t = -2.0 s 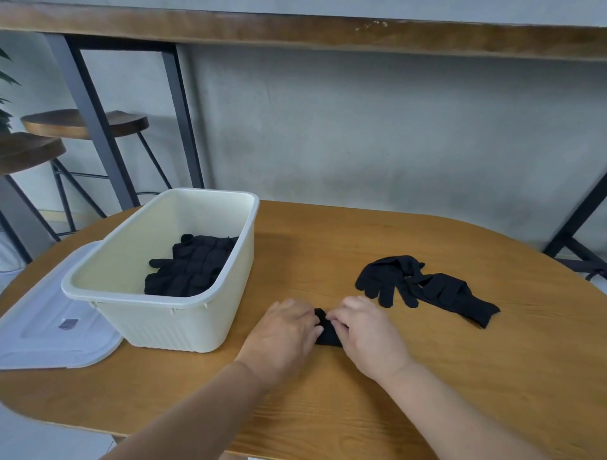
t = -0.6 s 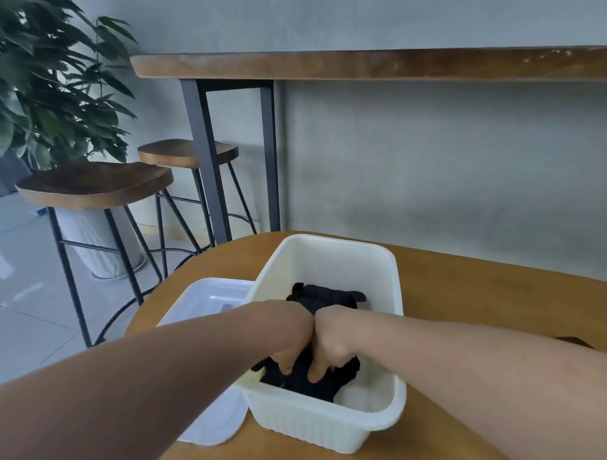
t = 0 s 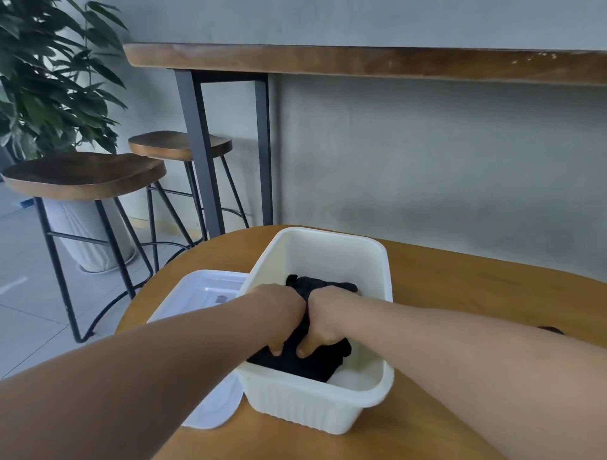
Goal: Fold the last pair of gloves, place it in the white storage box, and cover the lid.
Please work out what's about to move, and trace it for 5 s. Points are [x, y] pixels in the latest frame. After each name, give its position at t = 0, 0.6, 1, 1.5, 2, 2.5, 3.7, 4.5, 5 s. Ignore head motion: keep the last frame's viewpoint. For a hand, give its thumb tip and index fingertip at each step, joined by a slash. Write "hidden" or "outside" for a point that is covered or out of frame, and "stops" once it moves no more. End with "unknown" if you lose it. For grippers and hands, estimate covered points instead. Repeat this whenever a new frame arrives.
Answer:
folded pair of black gloves: [294, 351] [306, 356] [314, 360] stops
black knit glove: outside outside outside outside outside [562, 328] [489, 442] stops
black knit glove: [550, 330] [550, 330] [550, 330] [550, 330] [550, 330] [550, 330] [557, 353] outside outside
left hand: [279, 347]/[283, 325] [452, 286]/[453, 291] [568, 377]/[568, 377] outside outside [555, 328]/[576, 326] [542, 337]/[543, 318] outside outside
right hand: [298, 353]/[312, 330] [483, 305]/[513, 338] outside outside outside [596, 341]/[585, 343] [588, 347]/[574, 340] outside outside

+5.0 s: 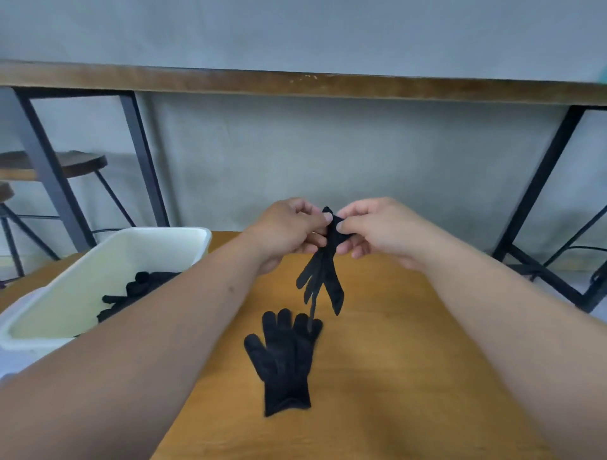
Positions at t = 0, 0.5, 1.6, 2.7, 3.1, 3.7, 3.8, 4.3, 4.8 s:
black knit glove: [324, 261] [291, 280] [275, 356] [278, 355] [280, 354] [284, 355] stops
left hand: [331, 216]/[323, 220] [308, 241]/[307, 235] [277, 394]/[282, 376] [250, 331]/[242, 323] [242, 328]/[239, 335] [258, 329]/[254, 336] stops
right hand: [339, 228]/[333, 221] [311, 243]/[306, 223] [285, 383]/[274, 367] [284, 391]/[270, 377] [288, 392]/[284, 389] [288, 389]/[279, 384] [287, 390]/[278, 383] [290, 387]/[280, 386] [279, 412]/[276, 389]

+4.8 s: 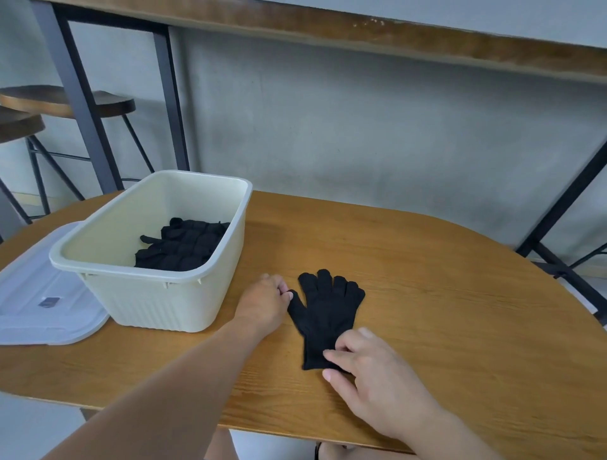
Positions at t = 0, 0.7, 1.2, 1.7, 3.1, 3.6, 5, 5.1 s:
left hand: [289, 290]/[286, 295] [311, 274]/[305, 275] [318, 273]/[311, 272] [337, 331]/[328, 301] [327, 364]/[328, 354] [330, 366]/[332, 352] [319, 357]/[327, 351] [320, 355]/[324, 353]
right hand: [322, 369]/[314, 348] [316, 335]/[340, 357] [316, 337]/[321, 351] [356, 295]/[351, 291] [365, 292]/[371, 295] [344, 280]/[341, 285] [334, 357]/[319, 348] [333, 358]/[322, 357]

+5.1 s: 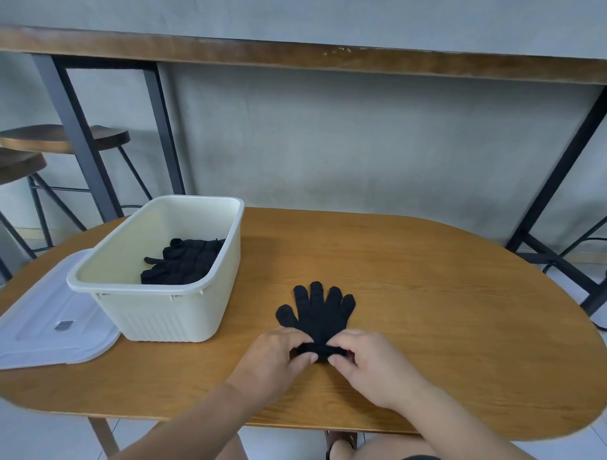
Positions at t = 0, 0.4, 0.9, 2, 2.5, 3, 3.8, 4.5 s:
black knit glove: [319, 326] [321, 327] [320, 324] [321, 327] [323, 334] [322, 319] [327, 316] [182, 204]
black knit glove: [319, 322] [321, 324] [320, 322] [321, 326] [323, 332] [322, 319] [327, 316] [186, 205]
left hand: [316, 350]/[320, 349] [318, 325]/[315, 320] [318, 322]/[316, 326] [314, 323]/[309, 317] [318, 341]/[322, 321] [312, 302]/[309, 308] [317, 305]/[303, 305] [173, 205]/[177, 201]
right hand: [328, 352]/[319, 352] [326, 327]/[327, 340] [323, 324]/[325, 331] [328, 323]/[325, 325] [328, 346]/[320, 322] [330, 303]/[327, 307] [324, 322]/[321, 299] [192, 206]/[204, 214]

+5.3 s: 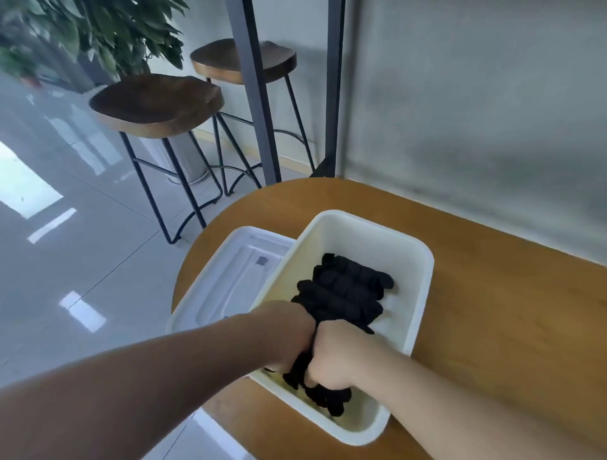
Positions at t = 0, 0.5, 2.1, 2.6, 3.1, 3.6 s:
white plastic box lid: [232, 282] [232, 282] [251, 295] [226, 261] [291, 259] [339, 305]
left hand: [287, 349]/[282, 352] [289, 349]/[295, 354] [198, 344]/[197, 349] [159, 326]/[151, 316] [215, 347]/[199, 345] [278, 407]/[273, 398]
right hand: [320, 375]/[325, 370] [323, 371]/[323, 370] [268, 228]/[275, 232] [262, 173]/[268, 187] [339, 190]/[332, 188] [385, 222]/[369, 209]

